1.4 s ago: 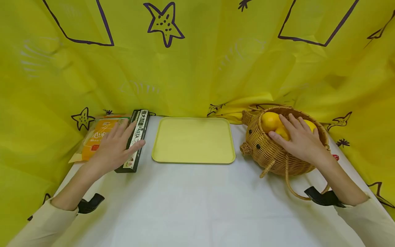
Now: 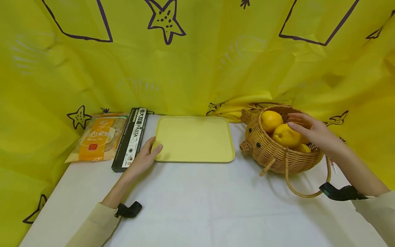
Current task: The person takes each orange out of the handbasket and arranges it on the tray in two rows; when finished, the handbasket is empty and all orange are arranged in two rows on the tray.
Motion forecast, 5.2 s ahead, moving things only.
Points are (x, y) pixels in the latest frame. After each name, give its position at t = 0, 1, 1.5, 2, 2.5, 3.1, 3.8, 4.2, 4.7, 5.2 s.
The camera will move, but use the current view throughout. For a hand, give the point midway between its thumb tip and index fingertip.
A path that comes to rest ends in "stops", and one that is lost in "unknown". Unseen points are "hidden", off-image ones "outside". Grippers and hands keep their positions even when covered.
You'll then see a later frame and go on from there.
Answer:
orange: (287, 136) (287, 136) (287, 136) (287, 135) (287, 135) (290, 132) (287, 125) (269, 132) (241, 138) (220, 138)
left hand: (159, 140) (160, 145) (161, 148) (162, 148) unknown
right hand: (292, 119) (294, 123) (287, 127) (287, 129) (286, 130) (292, 126) (289, 122) (273, 130) (246, 138) (224, 138)

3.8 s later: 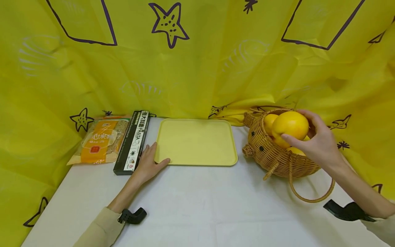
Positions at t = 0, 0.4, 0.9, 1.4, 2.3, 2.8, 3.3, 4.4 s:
orange: (291, 128) (273, 135) (245, 141) (224, 141) (193, 123) (175, 115) (168, 116) (165, 121)
right hand: (293, 125) (276, 133) (249, 141) (227, 141) (196, 120) (175, 113) (169, 115) (167, 117)

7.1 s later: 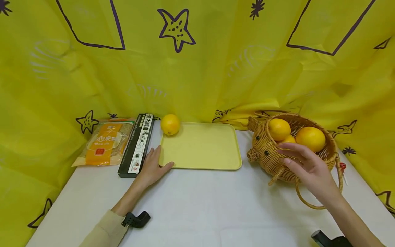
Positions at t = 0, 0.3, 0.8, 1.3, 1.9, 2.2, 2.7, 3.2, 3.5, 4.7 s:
right hand: (288, 154) (292, 152) (296, 146) (295, 130) (293, 105) (290, 111) (288, 115) (288, 117) (286, 119) (281, 125)

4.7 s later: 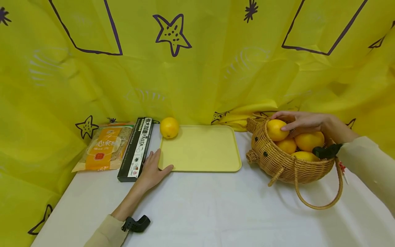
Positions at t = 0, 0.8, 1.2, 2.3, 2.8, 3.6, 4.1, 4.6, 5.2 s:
orange: (278, 130) (280, 129) (290, 113) (234, 136) (220, 137) (208, 133) (205, 139) (202, 138) (194, 126)
right hand: (279, 126) (282, 124) (291, 108) (237, 132) (221, 133) (210, 129) (206, 135) (203, 135) (196, 123)

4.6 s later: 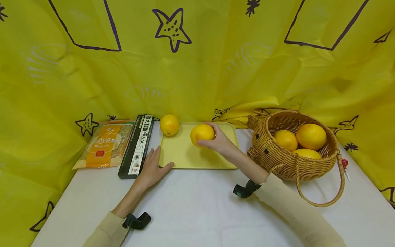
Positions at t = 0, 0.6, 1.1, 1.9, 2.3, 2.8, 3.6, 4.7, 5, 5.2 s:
orange: (202, 136) (195, 123) (191, 122) (188, 124) stops
right hand: (203, 132) (197, 121) (194, 120) (191, 121) (192, 120) (222, 157) (284, 165) (306, 152) (311, 132) (318, 116)

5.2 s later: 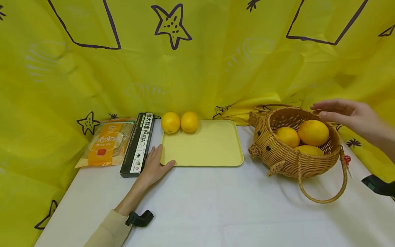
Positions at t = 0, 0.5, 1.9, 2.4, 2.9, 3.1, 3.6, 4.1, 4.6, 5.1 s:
right hand: (320, 112) (313, 99) (304, 118) (302, 119) (303, 122) (303, 124) (304, 124) (306, 125) (306, 130) (305, 130)

